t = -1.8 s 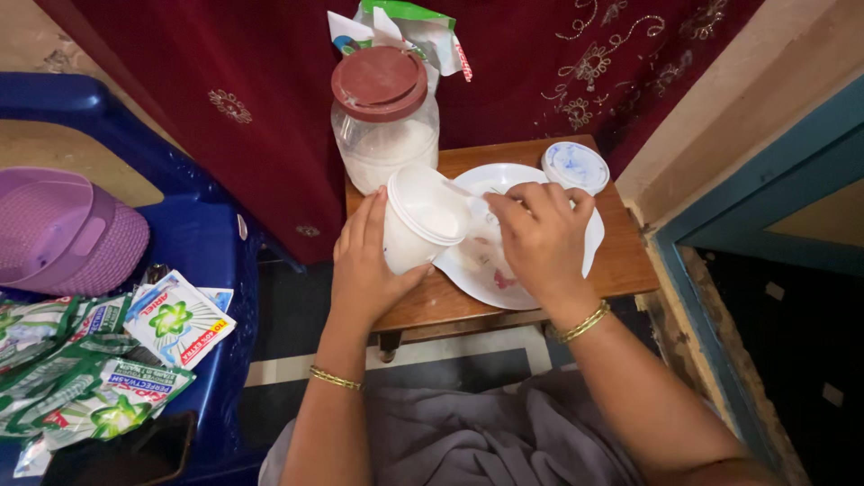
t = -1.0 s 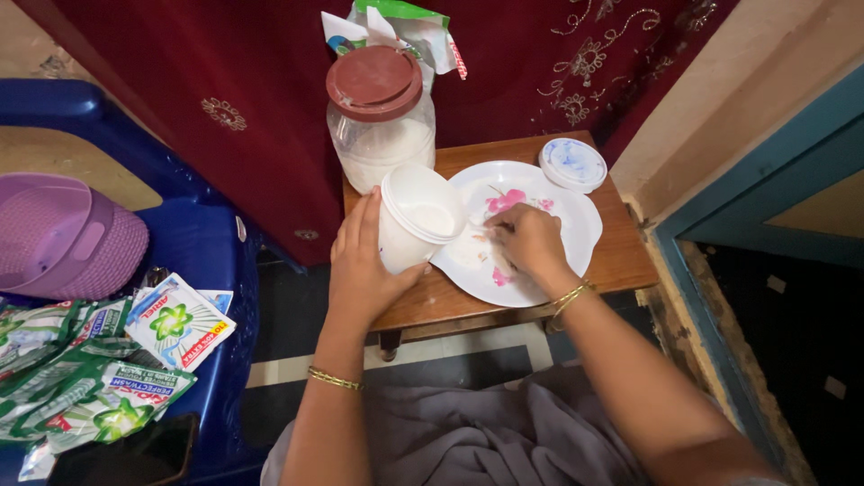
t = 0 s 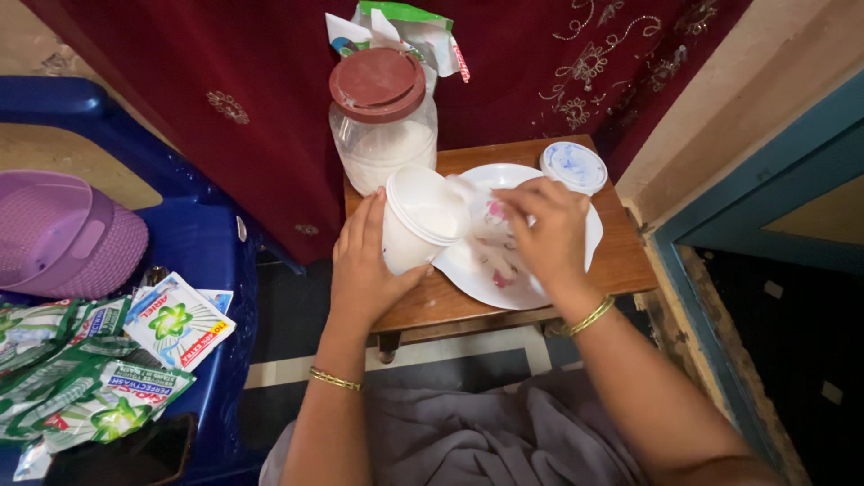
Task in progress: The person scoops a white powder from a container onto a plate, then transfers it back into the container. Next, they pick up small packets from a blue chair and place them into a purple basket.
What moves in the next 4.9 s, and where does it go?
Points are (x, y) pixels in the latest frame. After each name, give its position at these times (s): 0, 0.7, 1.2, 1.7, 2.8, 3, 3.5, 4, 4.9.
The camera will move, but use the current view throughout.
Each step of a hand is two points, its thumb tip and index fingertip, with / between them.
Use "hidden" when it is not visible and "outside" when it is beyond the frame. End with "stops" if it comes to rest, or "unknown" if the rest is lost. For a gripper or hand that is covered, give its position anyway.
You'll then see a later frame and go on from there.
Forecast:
small translucent plastic spoon: (471, 190) (487, 244) (509, 196) (529, 182) (485, 231) (489, 236) (498, 190) (514, 190) (488, 243)
right hand: (506, 212)/(500, 201) (502, 249)/(499, 237) (529, 208)/(525, 198) (546, 194)/(543, 184) (501, 235)/(496, 225) (508, 238)/(503, 228) (521, 199)/(516, 188) (536, 202)/(529, 192) (509, 246)/(504, 237)

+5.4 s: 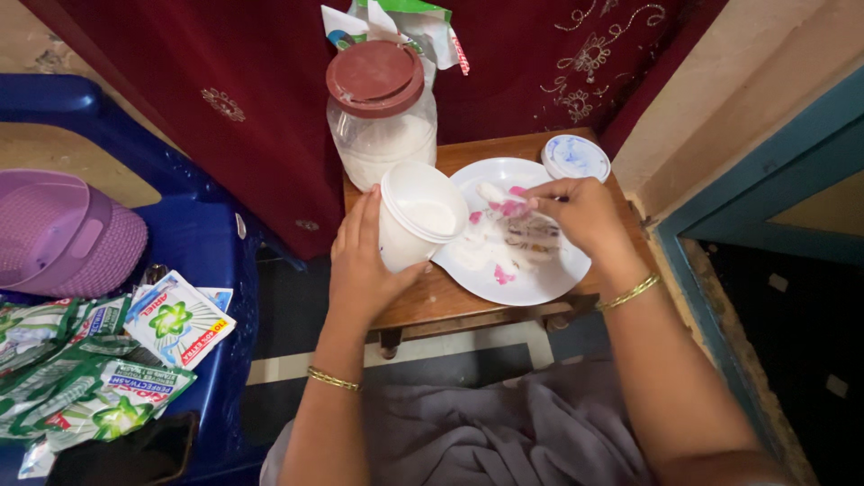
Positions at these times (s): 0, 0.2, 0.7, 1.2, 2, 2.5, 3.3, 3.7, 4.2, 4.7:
small translucent plastic spoon: (505, 197) (458, 203) (510, 224) (480, 251) (455, 204) (592, 227) (508, 251) (516, 238) (498, 231) (521, 197)
right hand: (530, 204)/(525, 195) (500, 213)/(489, 199) (536, 239)/(531, 224) (502, 260)/(496, 250) (493, 217)/(484, 202) (613, 225)/(613, 224) (530, 261)/(528, 245) (533, 252)/(534, 236) (519, 245)/(516, 229) (533, 210)/(537, 198)

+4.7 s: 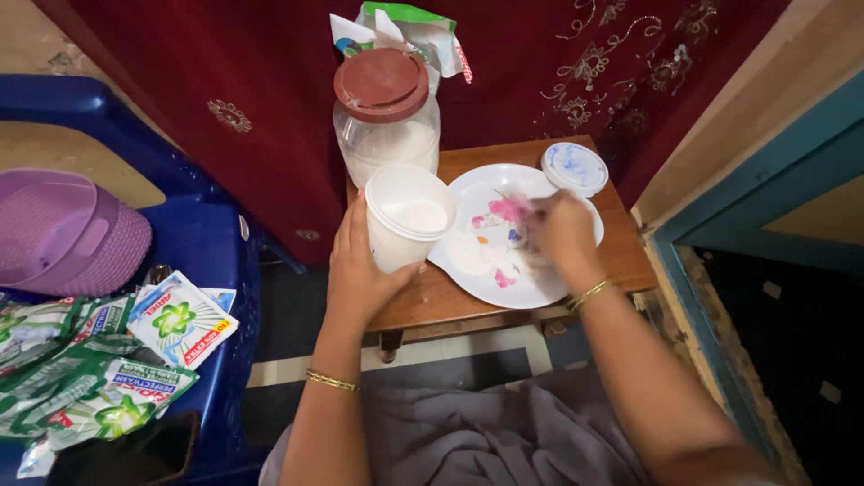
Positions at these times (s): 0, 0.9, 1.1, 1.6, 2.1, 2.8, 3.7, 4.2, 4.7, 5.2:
small translucent plastic spoon: (516, 205) (485, 203) (512, 184) (491, 201) (490, 241) (500, 217) (507, 251) (481, 249) (468, 200) (485, 218)
right hand: (527, 218)/(530, 206) (510, 217)/(503, 204) (526, 197)/(523, 188) (513, 216)/(504, 205) (512, 249)/(506, 238) (521, 230)/(512, 219) (526, 269)/(522, 258) (502, 264)/(496, 257) (492, 227)/(485, 207) (504, 230)/(501, 217)

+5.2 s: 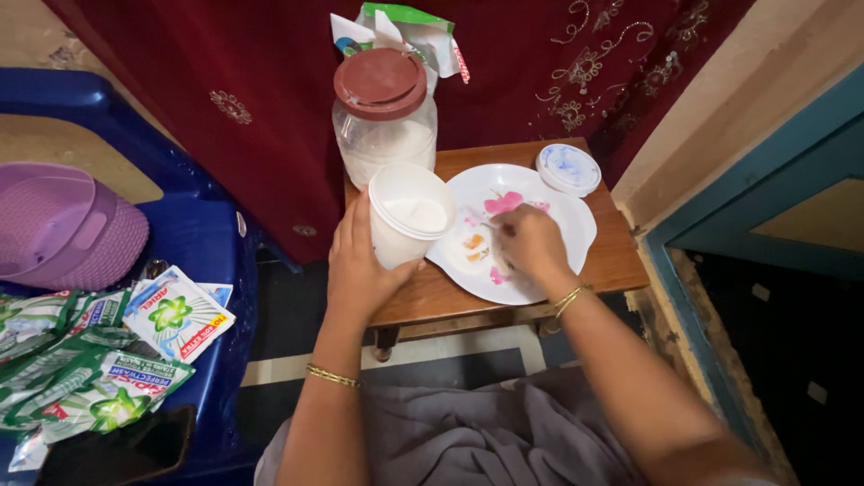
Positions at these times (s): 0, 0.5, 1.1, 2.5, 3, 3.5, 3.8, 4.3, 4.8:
white plastic container: (409, 215) (407, 214) (423, 215) (388, 220) (468, 216) hidden hidden hidden hidden
white floral plate: (510, 234) (510, 234) (510, 234) (541, 266) (608, 192) (536, 206) (484, 200) stops
small translucent plastic spoon: (479, 220) (472, 256) (483, 191) (591, 210) (696, 140) (606, 132) (586, 121) (559, 152) (548, 132)
left hand: (420, 263)/(363, 188) (420, 263)/(362, 187) (426, 267)/(380, 189) (408, 262)/(334, 187) (481, 259)/(419, 190) (424, 216)/(458, 212) (368, 219)/(404, 203) (375, 222)/(403, 206) (377, 222)/(404, 204)
right hand: (498, 232)/(495, 219) (496, 265)/(485, 253) (507, 210)/(505, 194) (612, 222)/(607, 215) (714, 166)/(709, 157) (629, 151)/(626, 145) (613, 139)/(620, 131) (567, 155)/(570, 145) (558, 139)/(560, 128)

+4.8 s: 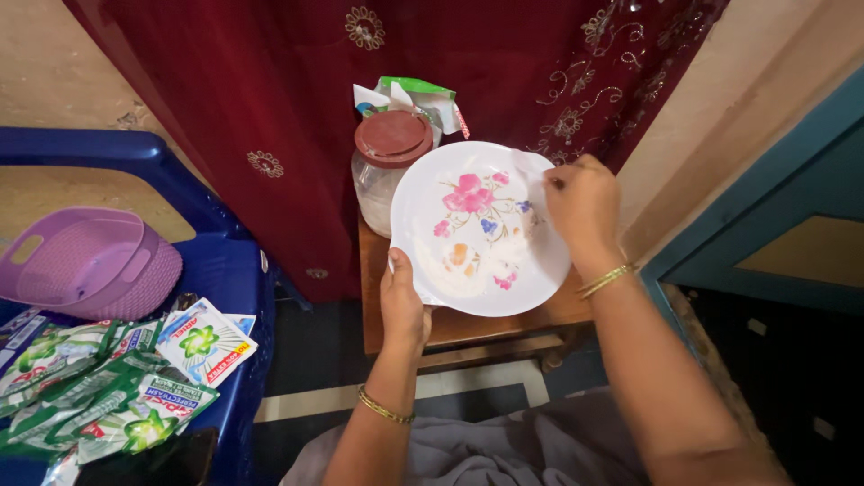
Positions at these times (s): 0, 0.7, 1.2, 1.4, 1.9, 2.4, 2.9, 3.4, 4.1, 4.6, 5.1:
white floral plate: (481, 228) (481, 232) (476, 228) (477, 229) (475, 226) (472, 223) (468, 222) (466, 220) (465, 214) (454, 204) (449, 201)
small translucent plastic spoon: (535, 173) (456, 204) (508, 171) (466, 217) (497, 205) (542, 199) (485, 240) (512, 231) (498, 248) (515, 228) (479, 265)
left hand: (392, 250)/(415, 236) (388, 250)/(418, 237) (380, 251)/(412, 240) (381, 251)/(413, 236) (380, 250)/(409, 237) (378, 250)/(409, 235) (375, 249)/(406, 235) (374, 248)/(404, 233) (374, 249)/(404, 229) (374, 257)/(407, 237) (394, 258)/(388, 228)
right hand: (543, 178)/(544, 169) (487, 209)/(483, 199) (521, 180)/(522, 172) (490, 219)/(490, 211) (507, 211)/(510, 202) (539, 198)/(542, 190) (520, 246)/(517, 235) (527, 240)/(527, 235) (533, 258)/(530, 247) (539, 248)/(535, 237) (501, 277)/(499, 264)

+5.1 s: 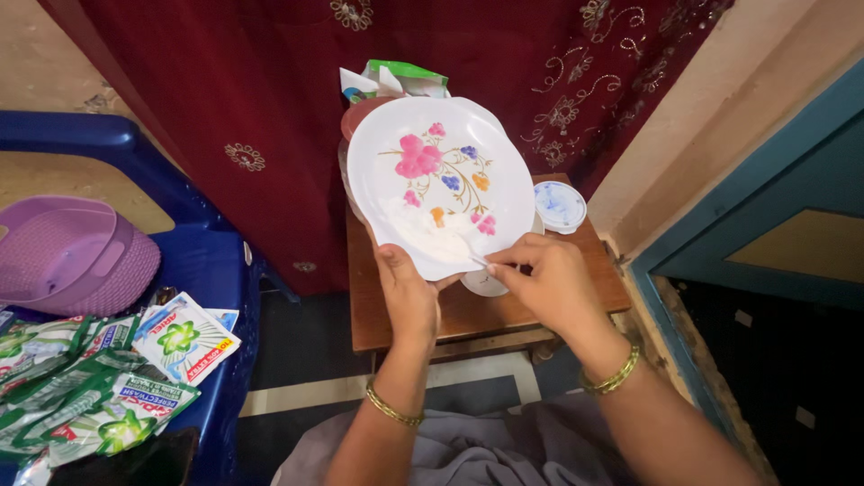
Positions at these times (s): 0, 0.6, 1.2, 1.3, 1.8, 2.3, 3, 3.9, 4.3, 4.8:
white floral plate: (440, 188) (406, 179) (396, 179) (413, 182) (425, 184) (450, 194) (373, 173) (442, 193) stops
small translucent plastic spoon: (471, 255) (500, 213) (518, 188) (498, 200) (493, 230) (458, 249) (522, 226) (432, 249) (429, 242) (429, 217)
left hand: (381, 248)/(377, 216) (359, 257)/(339, 225) (347, 258)/(327, 225) (356, 257)/(340, 223) (364, 254)/(350, 216) (409, 263)/(385, 223) (343, 269)/(317, 232) (376, 264)/(370, 219) (387, 264)/(374, 218) (390, 266)/(378, 224)
right hand: (494, 268)/(492, 255) (535, 229)/(530, 222) (543, 207)/(544, 193) (519, 212)/(520, 199) (515, 240)/(515, 227) (480, 256)/(475, 246) (546, 236)/(547, 223) (472, 264)/(463, 248) (461, 257)/(453, 242) (452, 243)/(444, 225)

